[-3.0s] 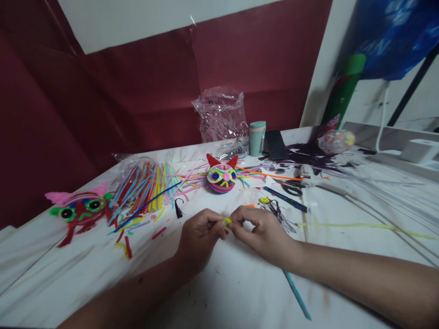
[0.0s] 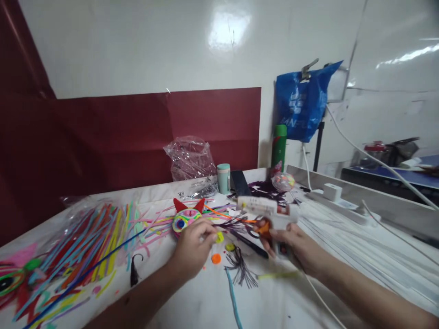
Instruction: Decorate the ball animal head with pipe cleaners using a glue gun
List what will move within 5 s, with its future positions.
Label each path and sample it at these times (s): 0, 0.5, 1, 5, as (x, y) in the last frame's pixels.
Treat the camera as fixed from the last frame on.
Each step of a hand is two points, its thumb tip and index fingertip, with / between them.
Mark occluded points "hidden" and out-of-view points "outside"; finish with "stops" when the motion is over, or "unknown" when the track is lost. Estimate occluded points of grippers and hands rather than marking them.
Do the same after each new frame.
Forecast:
yellow pipe cleaner coil: (219, 238) (205, 213) (213, 207) (178, 286)
white hot glue gun: (273, 215) (289, 208) (267, 212) (231, 311)
left hand: (214, 232)/(217, 237) (205, 210)/(204, 218) (210, 206)/(212, 210) (170, 285)/(175, 291)
right hand: (268, 230)/(268, 245) (274, 221)/(274, 233) (250, 222)/(248, 240) (240, 315)/(234, 321)

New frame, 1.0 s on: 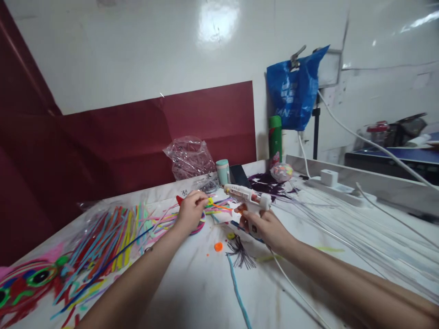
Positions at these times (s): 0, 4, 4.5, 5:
yellow pipe cleaner coil: (210, 201) (181, 268) (181, 267) (179, 263)
white hot glue gun: (252, 200) (225, 281) (235, 270) (235, 248)
left hand: (207, 201)/(209, 204) (175, 267)/(179, 272) (174, 267)/(178, 271) (175, 262)/(177, 268)
right hand: (242, 211)/(241, 227) (234, 287)/(230, 293) (240, 289)/(235, 278) (239, 254)/(237, 255)

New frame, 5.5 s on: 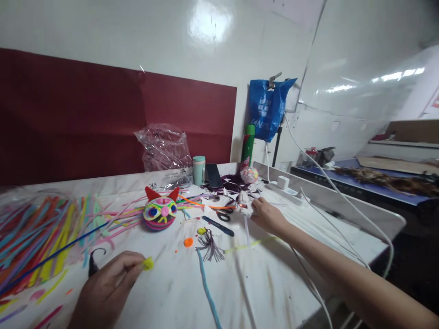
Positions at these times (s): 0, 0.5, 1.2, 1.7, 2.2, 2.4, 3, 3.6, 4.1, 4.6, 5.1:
yellow pipe cleaner coil: (148, 264) (146, 267) (146, 274) (149, 276) (153, 276) (155, 277) (147, 271) (152, 275) stops
white hot glue gun: (244, 203) (247, 212) (249, 220) stops
left hand: (144, 263)/(144, 269) (146, 265)/(145, 269) (140, 275)/(139, 283) (142, 275)/(142, 284) (147, 277)/(147, 284) (150, 277)/(150, 283) (143, 269)/(140, 276) (151, 272)/(148, 279) (149, 270)/(146, 277) stops
right hand: (255, 213)/(253, 210) (256, 217)/(256, 212) (156, 269)/(150, 275) (155, 278)/(151, 283) (147, 280)/(158, 284) (150, 279)/(159, 281) (160, 253)/(170, 265) (154, 274)/(157, 270) (163, 254)/(173, 274) (164, 254)/(171, 270) (160, 266)/(168, 269)

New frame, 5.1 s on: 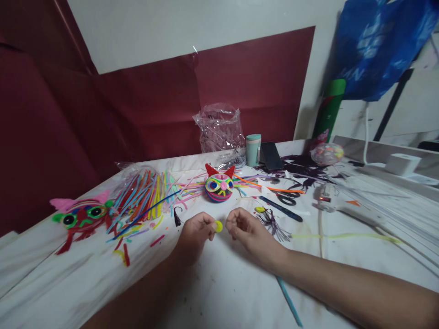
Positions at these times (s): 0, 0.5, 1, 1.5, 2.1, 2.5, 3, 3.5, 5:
yellow pipe cleaner coil: (219, 227) (224, 233) (225, 234) (225, 236) (219, 227) (225, 234) (221, 228) (220, 229) (219, 232)
yellow coil with dark purple tassel: (268, 219) (268, 219) (268, 219) (268, 219) (268, 219) (268, 219) (268, 219) (266, 220) (210, 256)
left hand: (216, 224)/(214, 229) (223, 234)/(220, 238) (224, 234)/(222, 239) (223, 234)/(220, 239) (217, 224)/(215, 228) (225, 233)/(220, 236) (220, 226)/(217, 230) (219, 227)/(216, 231) (219, 230)/(217, 231)
right hand: (226, 223)/(232, 228) (227, 234)/(224, 233) (228, 235)/(223, 232) (226, 237)/(223, 231) (228, 221)/(228, 220) (226, 233)/(227, 233) (261, 200)/(258, 204) (260, 208)/(255, 208) (223, 220)/(219, 221)

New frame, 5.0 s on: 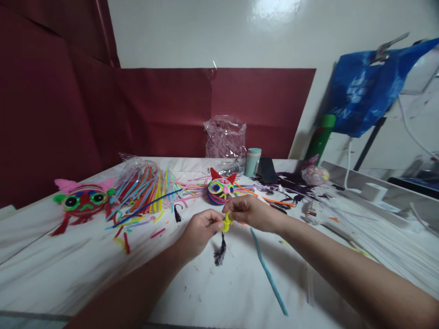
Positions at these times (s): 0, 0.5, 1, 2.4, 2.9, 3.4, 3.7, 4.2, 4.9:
yellow pipe cleaner coil: (225, 227) (217, 214) (225, 224) (226, 222) (227, 222) (228, 224) (224, 220) (231, 225) (224, 219)
yellow coil with dark purple tassel: (223, 241) (227, 229) (232, 224) (235, 233) (235, 235) (234, 235) (229, 231) (237, 234) (226, 232)
left hand: (226, 224)/(222, 226) (217, 213)/(215, 212) (222, 222)/(221, 223) (224, 222)/(221, 223) (223, 221)/(220, 223) (225, 222)/(222, 224) (219, 218)/(217, 220) (224, 225)/(222, 226) (219, 217)/(217, 219)
right hand: (229, 217)/(224, 218) (232, 219)/(235, 216) (228, 216)/(228, 216) (227, 220)/(228, 218) (227, 222)/(227, 223) (226, 223)/(226, 223) (233, 213)/(229, 213) (229, 222)/(230, 223) (230, 220)/(229, 223)

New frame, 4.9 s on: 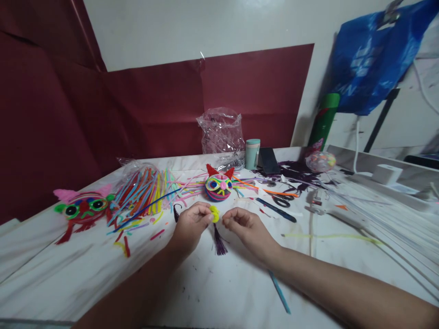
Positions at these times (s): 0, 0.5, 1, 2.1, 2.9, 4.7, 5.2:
yellow pipe cleaner coil: (215, 218) (219, 218) (221, 220) (256, 213) (259, 209) stops
white hot glue gun: (324, 205) (324, 205) (324, 205) (324, 205) (324, 205) (246, 195) (238, 214)
left hand: (213, 216)/(211, 218) (217, 218)/(218, 221) (216, 216)/(219, 221) (207, 211)/(203, 205) (213, 208)/(207, 202) (204, 202)/(201, 201) (202, 205)/(200, 200)
right hand: (223, 219)/(224, 221) (220, 221)/(223, 221) (222, 219)/(226, 224) (259, 212)/(261, 215) (350, 171)/(341, 176) (254, 210)/(242, 210) (248, 226)/(237, 228)

